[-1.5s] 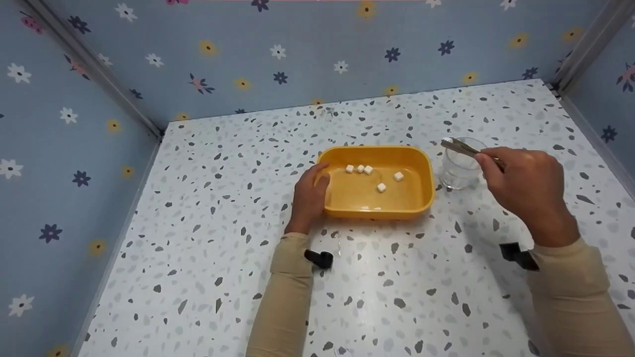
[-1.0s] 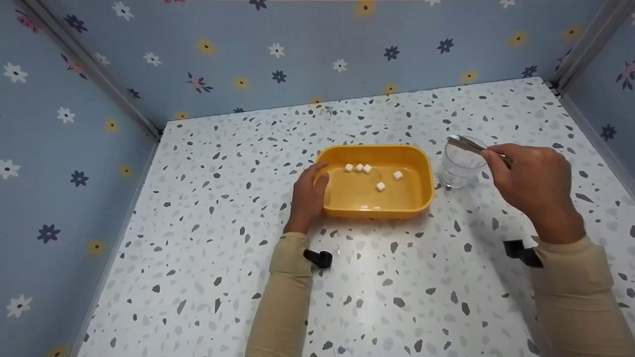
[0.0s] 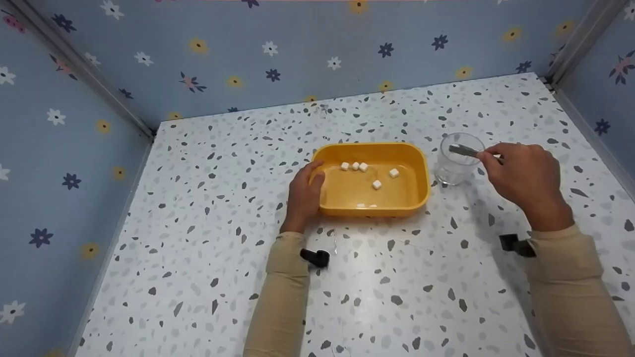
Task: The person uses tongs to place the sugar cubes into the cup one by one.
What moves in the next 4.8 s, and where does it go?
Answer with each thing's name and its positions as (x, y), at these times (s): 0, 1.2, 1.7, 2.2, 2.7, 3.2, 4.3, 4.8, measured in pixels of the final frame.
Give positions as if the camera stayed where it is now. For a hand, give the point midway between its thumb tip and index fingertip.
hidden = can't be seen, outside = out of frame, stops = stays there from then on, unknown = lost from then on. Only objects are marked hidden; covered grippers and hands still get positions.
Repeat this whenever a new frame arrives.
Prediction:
metal tongs: (472, 153) (468, 152) (468, 151) (468, 149) (466, 146) (459, 150) (450, 155) (433, 164)
right hand: (475, 151) (475, 151) (475, 151) (476, 149) (474, 147) (465, 151) (453, 154) (436, 162)

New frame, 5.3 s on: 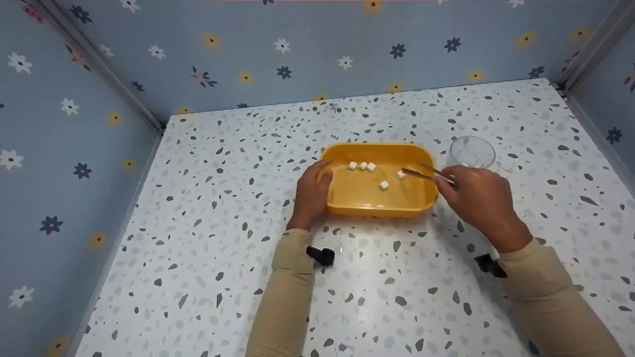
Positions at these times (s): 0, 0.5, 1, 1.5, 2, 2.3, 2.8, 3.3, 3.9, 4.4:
metal tongs: (431, 175) (423, 179) stops
right hand: (431, 171) (422, 176) (417, 180) stops

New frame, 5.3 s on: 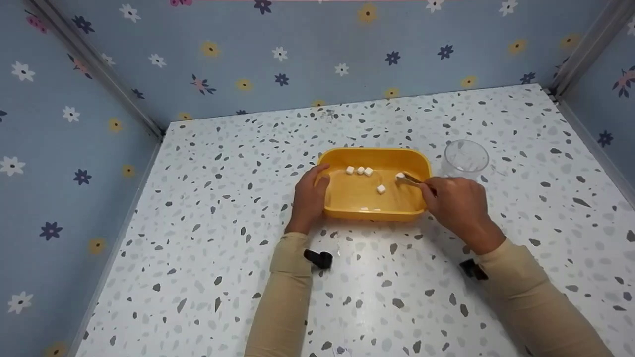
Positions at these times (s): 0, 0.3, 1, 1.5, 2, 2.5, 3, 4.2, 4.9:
metal tongs: (417, 181) (417, 182) (418, 180) (422, 175) (430, 168) (445, 160) (462, 154) (475, 157) (473, 161)
white sugar cube: (400, 176) (400, 175) (400, 172) (405, 166) (413, 158) (426, 150) (442, 142) (458, 149) (457, 154)
right hand: (417, 181) (418, 181) (418, 179) (422, 174) (433, 168) (448, 160) (466, 154) (479, 154) (478, 158)

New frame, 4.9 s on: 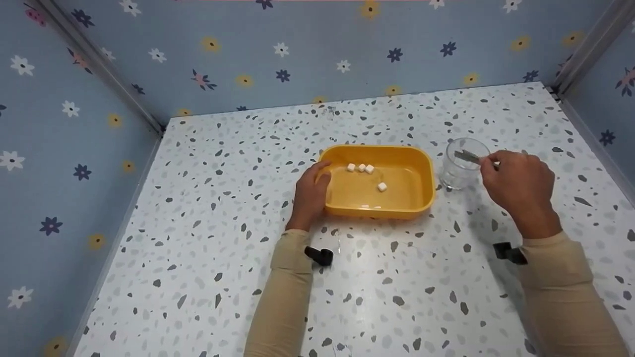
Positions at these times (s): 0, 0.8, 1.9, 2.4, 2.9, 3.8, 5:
metal tongs: (475, 159) (472, 158) (472, 155) (464, 157) (455, 160) (436, 169) (409, 187)
right hand: (480, 156) (478, 157) (479, 155) (468, 157) (458, 159) (438, 167) (409, 186)

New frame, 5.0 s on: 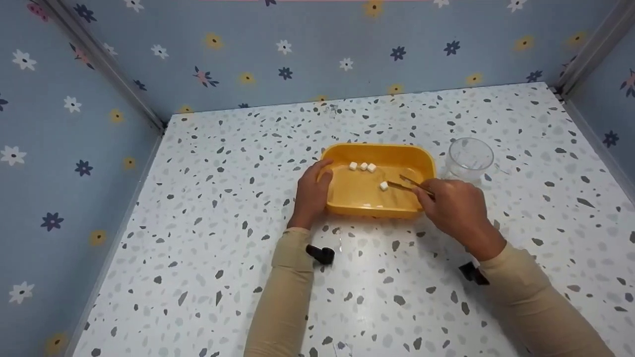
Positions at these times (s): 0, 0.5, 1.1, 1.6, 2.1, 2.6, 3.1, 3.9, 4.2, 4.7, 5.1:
metal tongs: (411, 186) (404, 187) stops
right hand: (411, 186) (405, 186) (400, 190) (398, 191) (397, 191) (397, 188) (401, 184) stops

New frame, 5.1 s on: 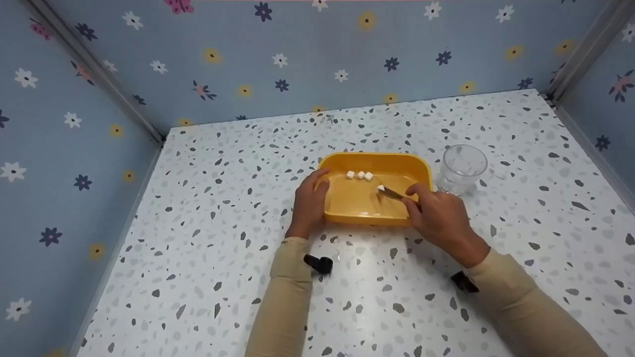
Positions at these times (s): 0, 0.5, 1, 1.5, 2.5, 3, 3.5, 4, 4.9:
metal tongs: (396, 195) (399, 193) (408, 187) (417, 180) (430, 171) (433, 170) (442, 164) (458, 157) (474, 161)
white sugar cube: (381, 187) (383, 184) (391, 178) (399, 169) (411, 158) (413, 156) (422, 150) (437, 143) (458, 150)
right hand: (398, 193) (402, 192) (411, 187) (422, 179) (436, 171) (438, 170) (448, 165) (464, 158) (480, 158)

